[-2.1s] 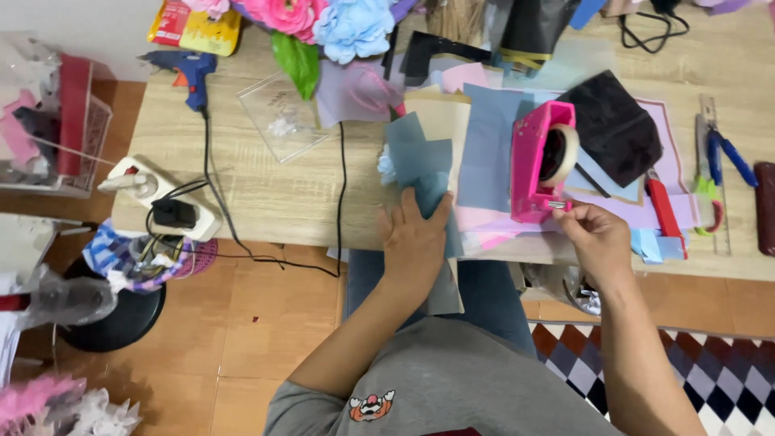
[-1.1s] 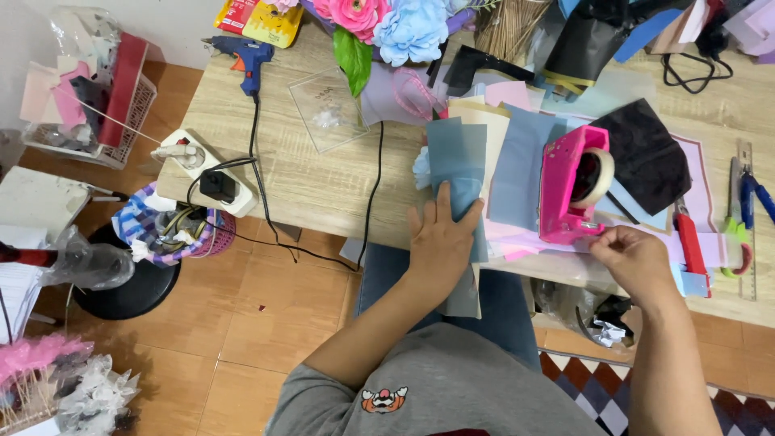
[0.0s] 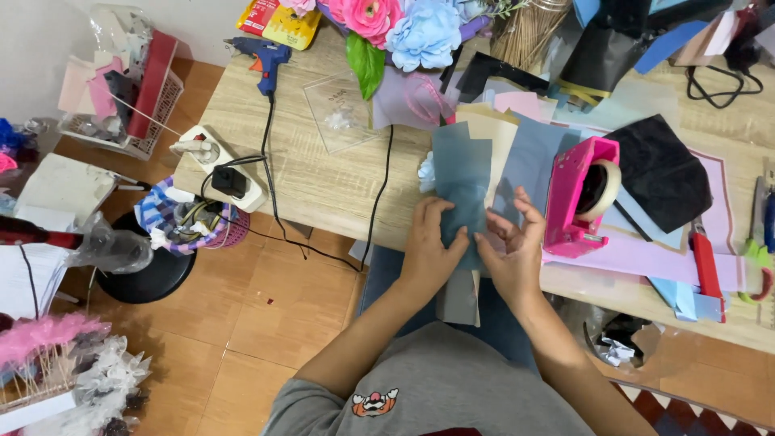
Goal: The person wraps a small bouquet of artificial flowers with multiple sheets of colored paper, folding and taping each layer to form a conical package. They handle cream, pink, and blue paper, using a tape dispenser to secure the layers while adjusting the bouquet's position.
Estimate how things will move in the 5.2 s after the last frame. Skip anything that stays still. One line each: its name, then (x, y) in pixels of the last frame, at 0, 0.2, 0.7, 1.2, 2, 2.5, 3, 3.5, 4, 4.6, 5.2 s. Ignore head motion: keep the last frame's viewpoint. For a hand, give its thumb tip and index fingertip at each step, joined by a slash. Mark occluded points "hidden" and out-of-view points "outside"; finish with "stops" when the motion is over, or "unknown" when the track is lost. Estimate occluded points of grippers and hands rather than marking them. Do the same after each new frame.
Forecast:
paper-wrapped artificial flower bouquet: (464, 197) (469, 197) (471, 189) (478, 191) (473, 190) (473, 190) (472, 190) (471, 188) (476, 191) (481, 195) (463, 190)
left hand: (463, 229)/(451, 205) (466, 228)/(455, 203) (487, 238)/(479, 214) (489, 242)/(489, 218) (490, 239)/(489, 220) (489, 238)/(488, 220) (487, 234)/(489, 219) (486, 234)/(489, 221) (488, 237)/(489, 219) (487, 239)/(468, 191) (468, 250)/(406, 183)
right hand: (477, 236)/(516, 204) (475, 238)/(520, 207) (482, 238)/(524, 213) (507, 229)/(514, 213) (489, 205)/(480, 203) (482, 202)/(473, 202) (484, 207)/(478, 197) (474, 203)/(482, 191) (486, 209)/(514, 203) (531, 200)/(568, 165) (530, 180)/(531, 172)

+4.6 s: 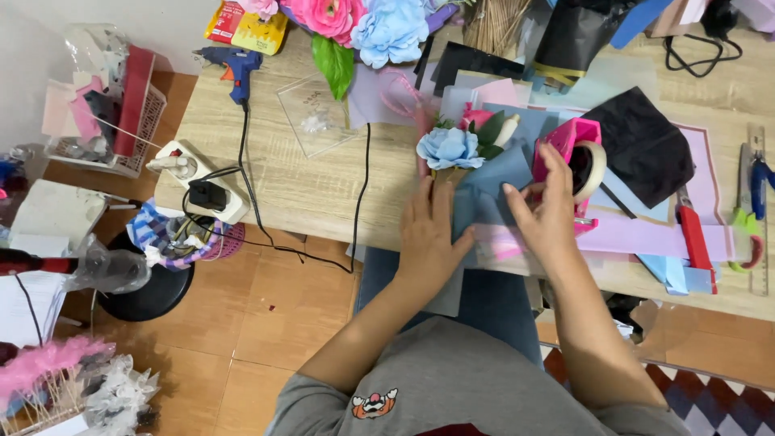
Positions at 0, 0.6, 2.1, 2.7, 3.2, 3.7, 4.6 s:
paper-wrapped artificial flower bouquet: (460, 185) (440, 183) (476, 155) (443, 143) (453, 159) (431, 158) (424, 163)
pink tape dispenser: (575, 170) (575, 170) (575, 170) (575, 170) (571, 178) (624, 175) (611, 164)
left hand: (470, 229)/(447, 182) (450, 242)/(382, 180) (444, 205)/(390, 235) (445, 198)/(385, 182) (434, 200)/(444, 173) (433, 210)/(392, 150) (428, 208)/(405, 166)
right hand: (512, 186)/(545, 148) (505, 166)/(506, 158) (529, 229)/(577, 203) (569, 217)/(654, 168) (551, 222)/(645, 190) (630, 222)/(735, 193) (623, 218)/(729, 176)

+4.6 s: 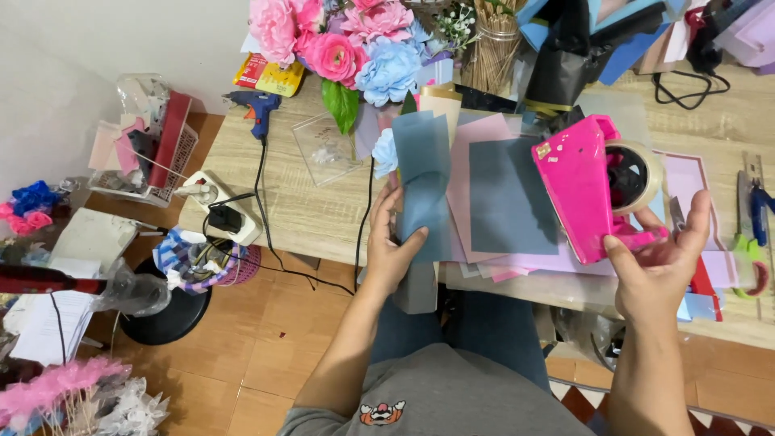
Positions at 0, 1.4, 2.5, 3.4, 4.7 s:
paper-wrapped artificial flower bouquet: (419, 188) (419, 185) (397, 190) (366, 194) (366, 194)
grey-blue wrapping paper sheet: (511, 197) (515, 186) (510, 155) (389, 243) (421, 276)
left hand: (423, 230)/(401, 191) (445, 242)/(430, 199) (459, 249)/(421, 190) (431, 263)/(424, 204) (334, 210)/(369, 193)
right hand: (609, 239)/(702, 197) (518, 230)/(561, 188) (552, 227)/(566, 225) (425, 343)/(451, 249) (462, 279)/(455, 284)

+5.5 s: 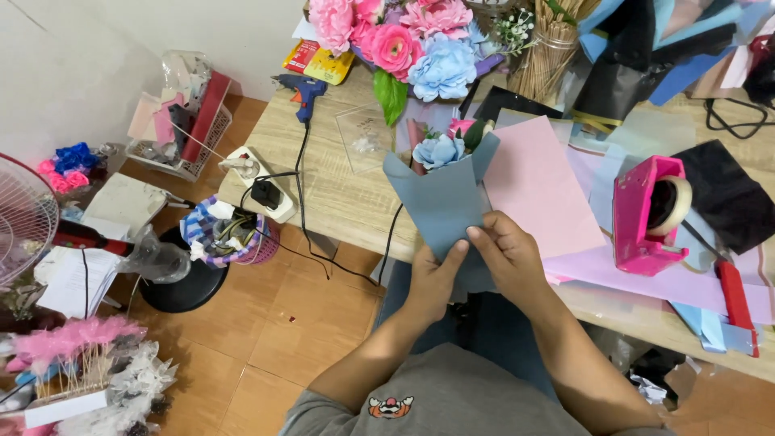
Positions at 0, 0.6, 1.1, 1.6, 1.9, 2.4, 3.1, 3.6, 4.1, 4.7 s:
paper-wrapped artificial flower bouquet: (449, 157) (449, 157) (449, 157) (449, 157) (449, 157) (449, 157) (449, 157) (449, 157) (440, 194) (457, 186)
grey-blue wrapping paper sheet: (446, 212) (430, 209) (424, 212) (469, 206) (469, 214) (466, 227) (467, 233) (447, 219) (487, 227) (507, 238)
left hand: (462, 239)/(468, 235) (443, 222)/(442, 245) (422, 264)/(457, 223) (467, 231)/(454, 213) (474, 238)/(469, 211) (453, 239)/(446, 197) (445, 251)/(441, 180) (435, 238)/(424, 197) (436, 215)/(427, 211) (467, 240)/(417, 195)
right hand: (474, 228)/(469, 234) (450, 223)/(452, 222) (438, 256)/(450, 216) (471, 240)/(482, 212) (476, 233)/(487, 203) (461, 258)/(473, 221) (490, 211)/(493, 197) (453, 243)/(463, 241) (494, 243)/(499, 242) (486, 237)/(491, 235)

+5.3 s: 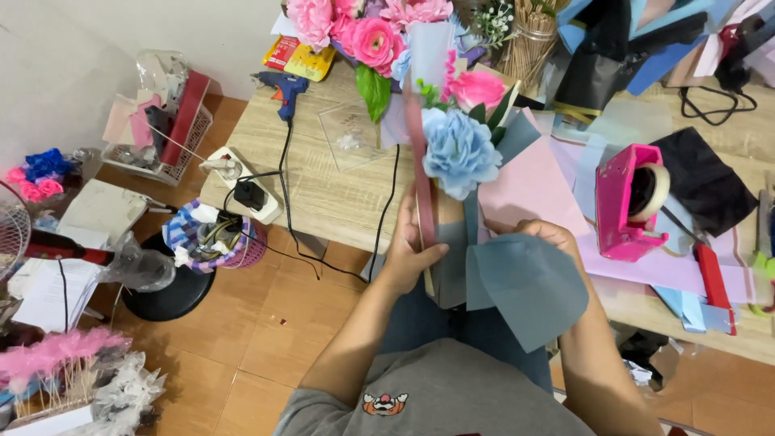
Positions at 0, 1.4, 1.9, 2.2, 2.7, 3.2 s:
paper-wrapped artificial flower bouquet: (454, 182) (457, 175) (472, 198) (479, 197) stops
grey-blue wrapping paper sheet: (527, 285) (450, 220) (448, 220) (448, 212) (453, 206) (456, 197)
left hand: (449, 244)/(414, 183) (456, 226)/(432, 202) (450, 214)/(439, 213) (445, 206)/(432, 207) (440, 200)/(420, 201) (464, 223)/(470, 207)
right hand: (501, 249)/(508, 240) (461, 222)/(463, 221) (462, 227)/(470, 231) (462, 225)/(468, 228) (465, 219)/(471, 222) (467, 220)/(472, 224)

